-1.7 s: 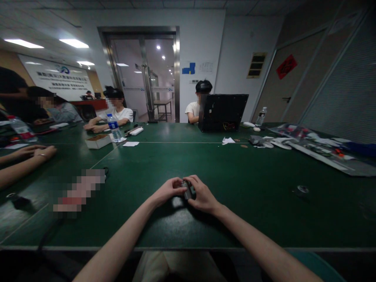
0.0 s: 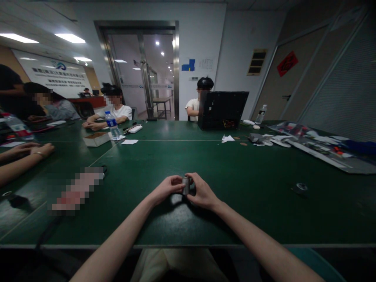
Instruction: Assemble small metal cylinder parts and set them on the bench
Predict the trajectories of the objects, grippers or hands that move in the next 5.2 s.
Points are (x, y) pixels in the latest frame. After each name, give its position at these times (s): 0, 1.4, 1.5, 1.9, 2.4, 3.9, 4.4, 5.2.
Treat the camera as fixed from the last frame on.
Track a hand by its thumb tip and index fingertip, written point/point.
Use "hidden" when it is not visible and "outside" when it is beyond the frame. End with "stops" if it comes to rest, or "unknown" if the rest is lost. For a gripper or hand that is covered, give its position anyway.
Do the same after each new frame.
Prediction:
large silver metal cylinder: (186, 186) (184, 186) (183, 185) (184, 185) (185, 187) (186, 185) (247, 183) (328, 209)
right hand: (188, 194)/(185, 176) (185, 197)/(184, 177) (184, 196)/(184, 176) (189, 181)/(187, 181) (189, 182)/(187, 183) (185, 189)/(184, 182) (250, 185)/(252, 178) (312, 202)/(343, 197)

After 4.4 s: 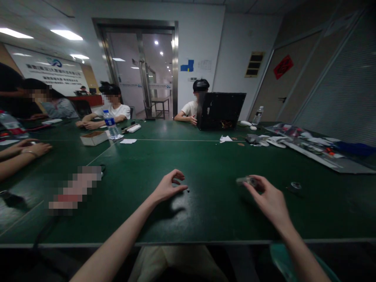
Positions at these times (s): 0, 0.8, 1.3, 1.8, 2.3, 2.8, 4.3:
large silver metal cylinder: (244, 182) (320, 206) stops
tiny metal ring: (188, 190) (188, 190) (188, 190) (185, 184) (183, 178) hidden hidden
left hand: (187, 187)/(184, 179) (184, 184)/(182, 182) (184, 185)/(183, 184) (182, 185)/(180, 187) (182, 182)/(183, 180) stops
right hand: (247, 183)/(249, 177) (306, 200)/(334, 195) (211, 196)/(208, 187) (184, 185)/(183, 186) (184, 181)/(185, 175) (181, 180)/(182, 177) (255, 185)/(249, 182)

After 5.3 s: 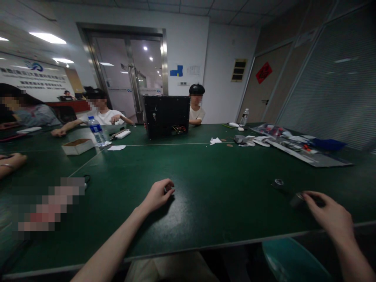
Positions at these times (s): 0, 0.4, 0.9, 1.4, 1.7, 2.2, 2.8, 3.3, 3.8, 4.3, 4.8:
small metal cylinder with shaft: (278, 183) (278, 183) (242, 184) (206, 184) (183, 184) (175, 190) (173, 190) (173, 189) (172, 188) stops
left hand: (175, 190)/(174, 189) (174, 191)/(174, 190) (174, 192)/(174, 192) (174, 193)/(174, 193) (172, 192)/(173, 190) (173, 193)/(173, 189) (174, 195)/(174, 191) (174, 192)/(173, 191) (174, 191)/(172, 191) (173, 189)/(171, 192) (170, 182)/(170, 188)
right hand: (305, 197)/(305, 196) (298, 195)/(303, 191) (270, 182)/(276, 174) unknown

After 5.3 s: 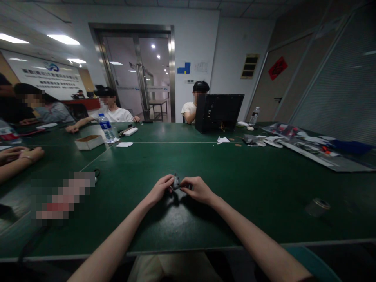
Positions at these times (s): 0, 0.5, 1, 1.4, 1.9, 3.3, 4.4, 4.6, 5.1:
left hand: (176, 179)/(177, 184) (176, 180)/(178, 182) (176, 180)/(179, 181) (177, 181)/(179, 182) (179, 189)/(181, 184) stops

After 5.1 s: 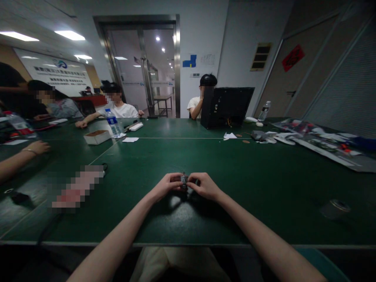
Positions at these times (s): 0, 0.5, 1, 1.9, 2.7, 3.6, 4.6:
right hand: (188, 185)/(188, 187) (187, 184)/(188, 187) (188, 185)/(188, 187) (186, 191)/(184, 173) stops

